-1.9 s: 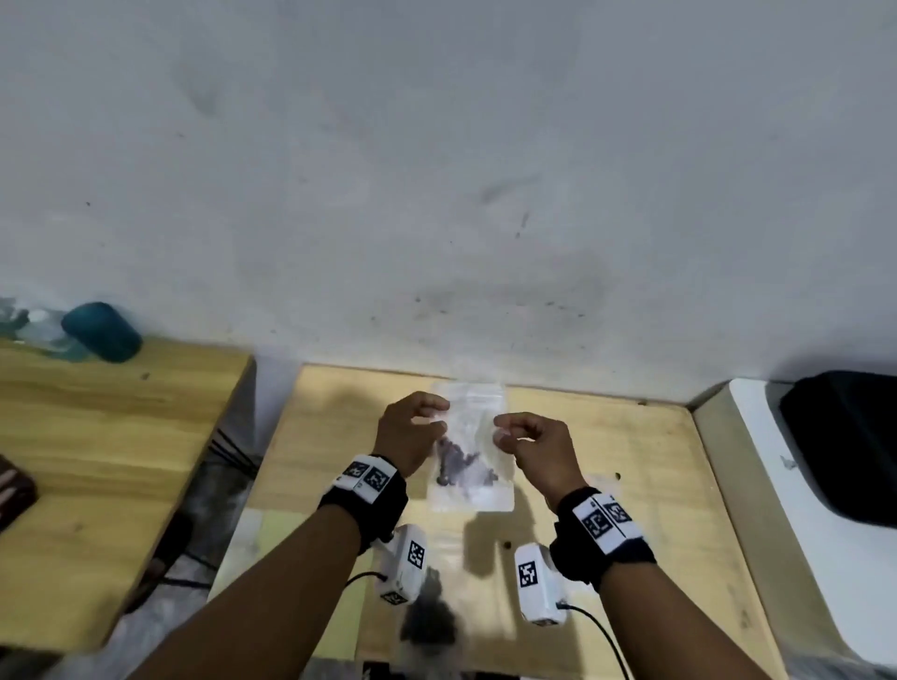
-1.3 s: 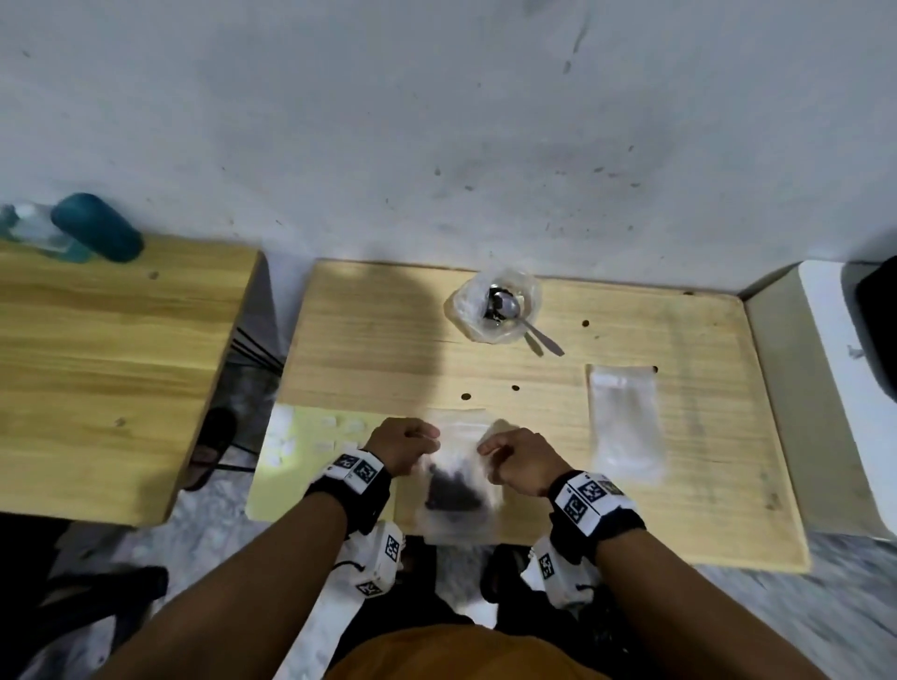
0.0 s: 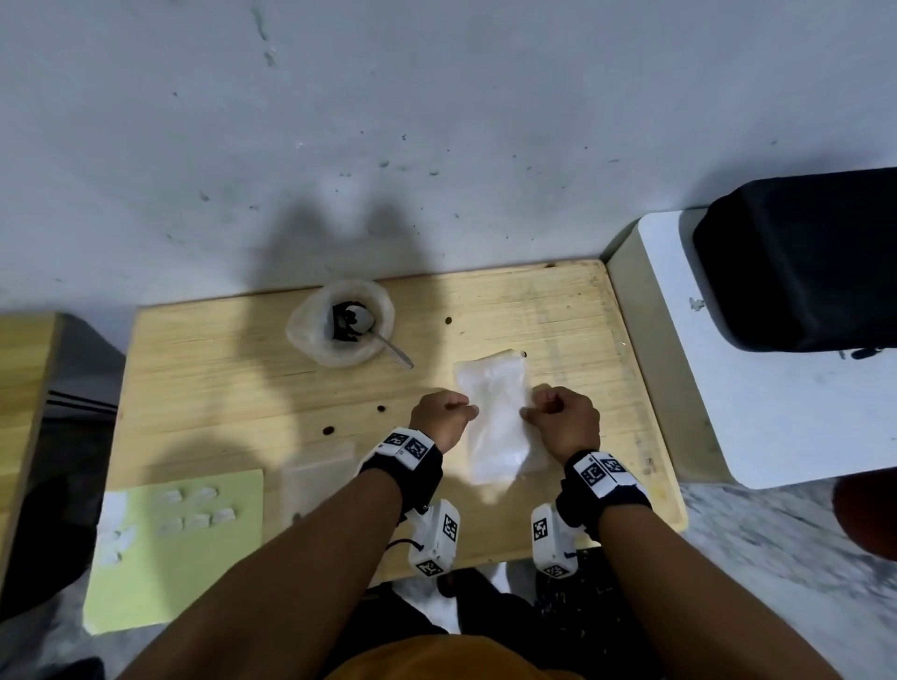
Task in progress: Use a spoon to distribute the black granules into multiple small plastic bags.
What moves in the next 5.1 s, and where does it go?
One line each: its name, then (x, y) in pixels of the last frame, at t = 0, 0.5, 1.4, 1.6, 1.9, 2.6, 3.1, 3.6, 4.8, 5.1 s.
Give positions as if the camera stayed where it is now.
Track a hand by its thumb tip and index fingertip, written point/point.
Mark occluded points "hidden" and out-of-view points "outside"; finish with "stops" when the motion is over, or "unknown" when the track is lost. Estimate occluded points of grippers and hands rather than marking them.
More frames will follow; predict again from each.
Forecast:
small clear plastic zip bag: (498, 416) (504, 418) (282, 392) (258, 409) (272, 380) (283, 386) (291, 369) (296, 381) (293, 375) (302, 369)
metal spoon: (377, 335) (377, 335) hidden hidden hidden hidden hidden hidden (375, 334) (377, 317)
left hand: (478, 408)/(471, 403) (477, 410)/(485, 402) (305, 359)/(289, 379) (294, 355)/(280, 383) (288, 335)/(280, 360) (287, 347)/(268, 373) (346, 414)/(293, 290) (336, 431)/(320, 316) (331, 362)/(312, 329) (341, 346)/(330, 338)
right hand: (525, 411)/(533, 402) (538, 408)/(541, 396) (320, 398)/(329, 385) (297, 393)/(289, 396) (289, 386)/(299, 385) (321, 353)/(327, 359) (347, 345)/(331, 339) (326, 379)/(321, 379) (371, 348)/(392, 357) (385, 330)/(388, 331)

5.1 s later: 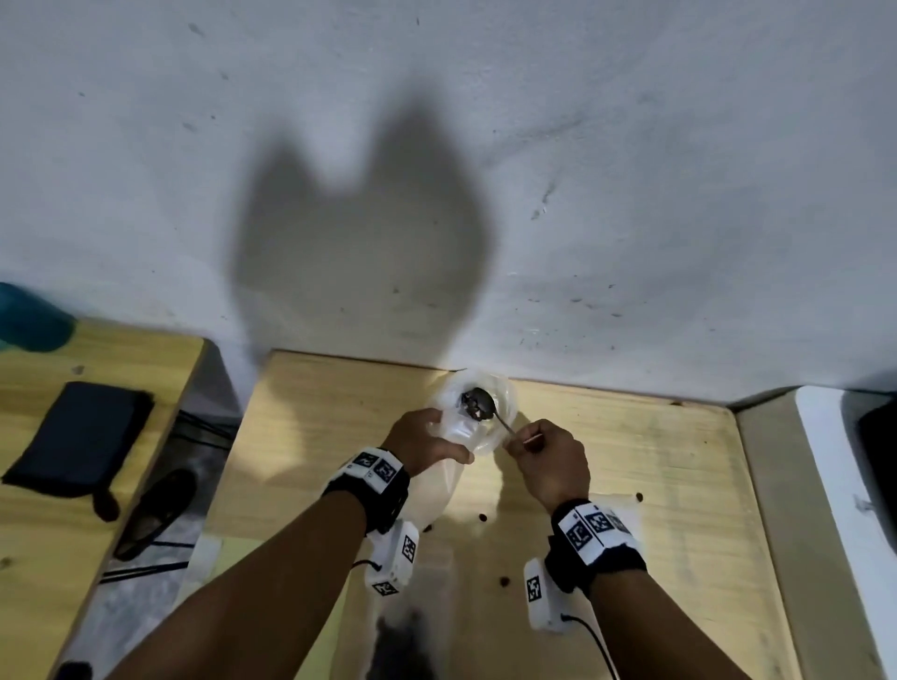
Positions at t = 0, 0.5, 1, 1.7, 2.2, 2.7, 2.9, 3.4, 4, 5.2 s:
metal spoon: (500, 421) (521, 405) (507, 423) (526, 427) (502, 424) (522, 434) (515, 433) (527, 433) (509, 421) (527, 429)
left hand: (480, 458)/(454, 434) (464, 471)/(450, 413) (465, 469)/(448, 413) (457, 469)/(439, 413) (462, 475)/(444, 417) (458, 484)/(451, 424) (461, 486)/(453, 424) (462, 477)/(444, 417) stops
right hand: (512, 441)/(518, 445) (537, 414)/(543, 426) (532, 433)/(536, 439) (545, 434)/(551, 435) (515, 424)/(529, 430) (541, 426)/(550, 435) (533, 427)/(542, 434) (542, 444)/(547, 443) (531, 424)/(547, 433) (543, 441)/(557, 446)

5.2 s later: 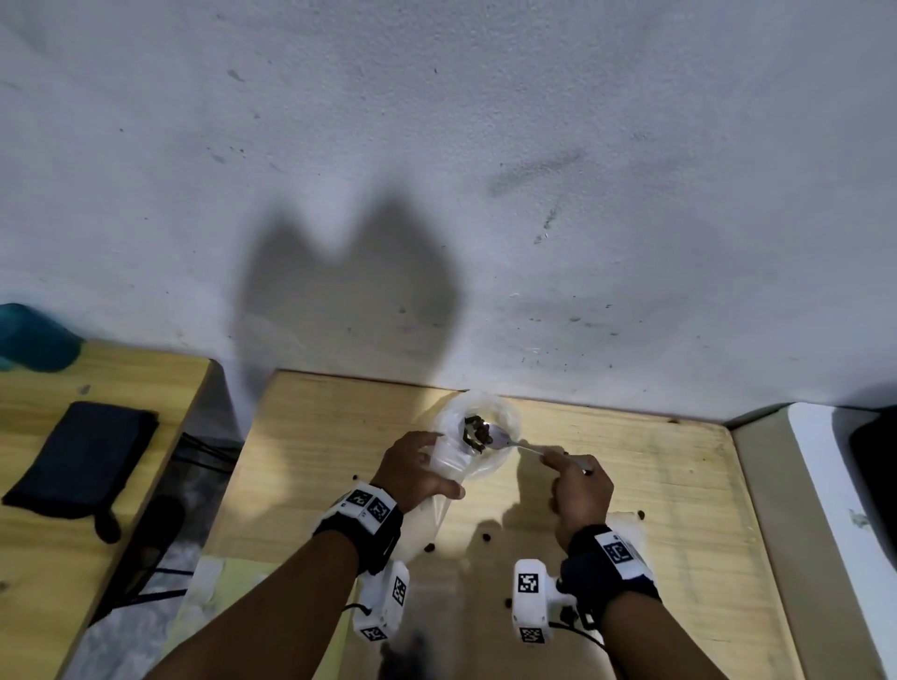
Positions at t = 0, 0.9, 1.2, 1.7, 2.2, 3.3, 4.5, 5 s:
small clear plastic zip bag: (436, 494) (429, 506) (424, 505) (472, 493) (502, 470) (430, 593) (396, 592) (396, 592)
small clear plastic zip bag: hidden hidden hidden hidden hidden (615, 608) (614, 590) (628, 595)
metal spoon: (528, 447) (528, 448) (503, 458) hidden hidden (504, 458) stops
left hand: (466, 495)/(443, 438) (458, 497)/(428, 441) (458, 497)/(428, 439) (505, 487)/(478, 412) (483, 415)/(481, 423) (382, 575)/(396, 571) (575, 558)/(569, 558) (603, 566)/(601, 565)
right hand: (545, 458)/(559, 464) (556, 459)/(562, 472) (522, 476)/(536, 476) (521, 461)/(531, 473) (516, 423)/(534, 435) (463, 595)/(453, 591) (629, 593)/(658, 568) (634, 582)/(655, 577)

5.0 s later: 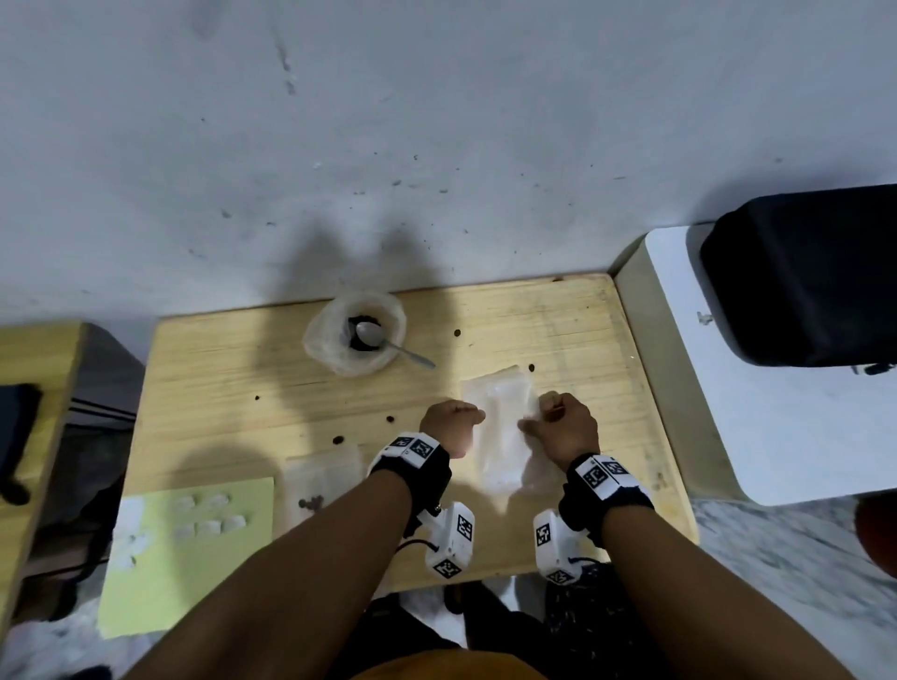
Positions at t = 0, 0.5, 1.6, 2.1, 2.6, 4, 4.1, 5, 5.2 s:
small clear plastic zip bag: (505, 429) (513, 415) (308, 373) (296, 357) (302, 366) (320, 387) (321, 382) (300, 380) (299, 384)
left hand: (488, 414)/(486, 413) (487, 406)/(492, 402) (314, 350)/(317, 384) (312, 348)/(320, 367) (328, 361)/(310, 347) (350, 422)/(336, 328) (350, 412)/(338, 330) (329, 358)/(306, 332) (330, 354)/(326, 342)
right hand: (522, 422)/(541, 414) (541, 410)/(544, 406) (341, 368)/(332, 370) (328, 351)/(332, 354) (356, 339)/(350, 331) (368, 382)/(336, 364) (367, 377)/(342, 368) (383, 348)/(412, 365) (374, 380)/(396, 393)

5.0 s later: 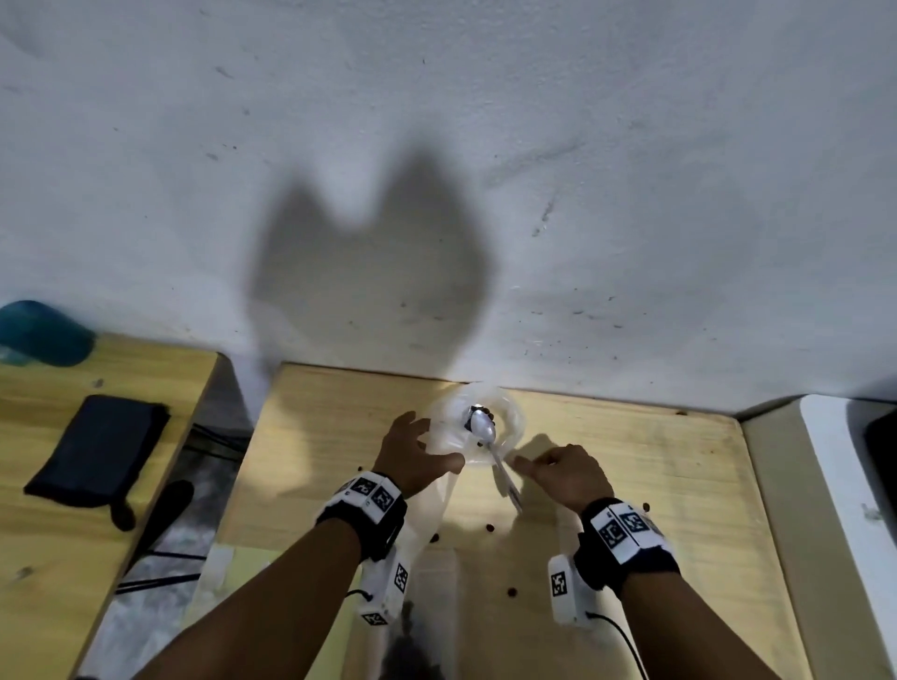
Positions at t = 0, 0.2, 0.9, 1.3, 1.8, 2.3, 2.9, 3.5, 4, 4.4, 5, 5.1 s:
metal spoon: (495, 453) (494, 453) (516, 432) (510, 438) (529, 424) (522, 420) (521, 426) (538, 420) (534, 425) (510, 432) (530, 417) (507, 421)
left hand: (463, 462)/(430, 417) (464, 458)/(449, 435) (464, 472)/(442, 432) (461, 479)/(454, 447) (456, 472)/(445, 426) (456, 472)/(447, 427) (458, 481)/(456, 450) (463, 472)/(449, 424) (460, 477)/(448, 428) (464, 483)/(454, 436) (464, 476)/(449, 423) (465, 476)/(450, 424)
right hand: (508, 457)/(530, 480) (492, 489)/(511, 508) (538, 426)/(545, 434) (527, 444)/(533, 446) (560, 433)/(571, 442) (550, 419)/(563, 428) (541, 435)/(550, 445) (569, 431)/(584, 445) (557, 426)/(567, 435) (528, 436)/(541, 446) (561, 419)/(578, 436) (536, 417)/(559, 430)

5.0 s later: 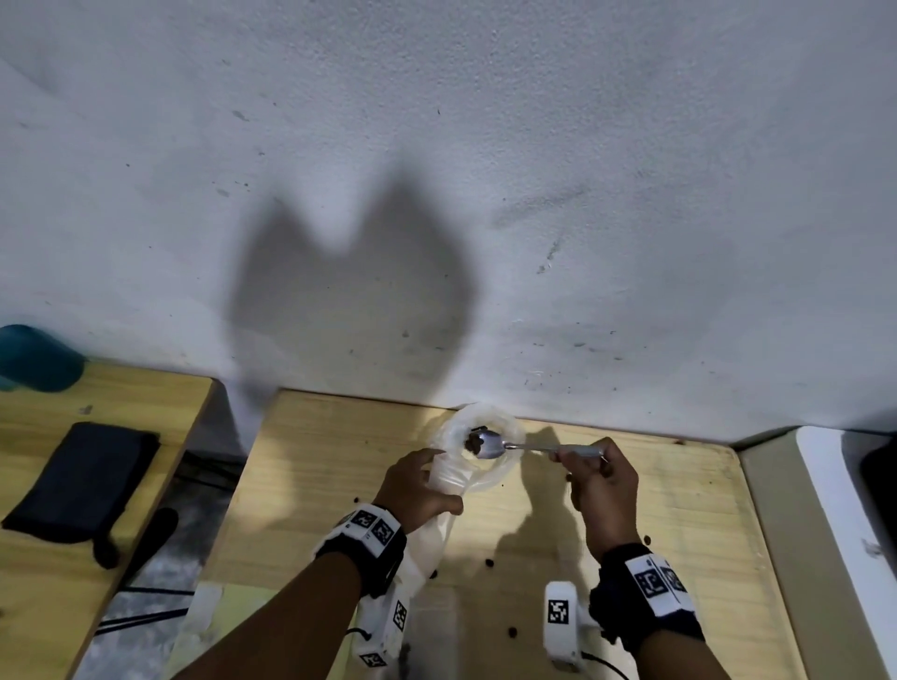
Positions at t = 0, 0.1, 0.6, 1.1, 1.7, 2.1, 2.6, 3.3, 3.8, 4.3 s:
small clear plastic zip bag: (435, 524) (437, 524) (427, 538) (442, 558) (500, 548) (498, 575) (489, 541) outside outside outside
metal spoon: (531, 449) (508, 454) (521, 463) hidden hidden hidden hidden (500, 475) stops
left hand: (464, 510)/(449, 454) (465, 510)/(449, 454) (459, 518)/(437, 455) (474, 536)/(459, 454) (477, 438)/(475, 448) (483, 441)/(468, 456) (445, 425)/(444, 458) (375, 658)/(381, 649) (465, 593)/(468, 593) (596, 597)/(583, 583)
right hand: (562, 451)/(579, 469) (537, 450)/(562, 464) (539, 477)/(559, 497) (512, 508)/(488, 481) (534, 455)/(546, 436) (526, 457)/(548, 481) (533, 470)/(553, 462) outside/(431, 674) (559, 636)/(560, 610) (609, 632)/(652, 595)

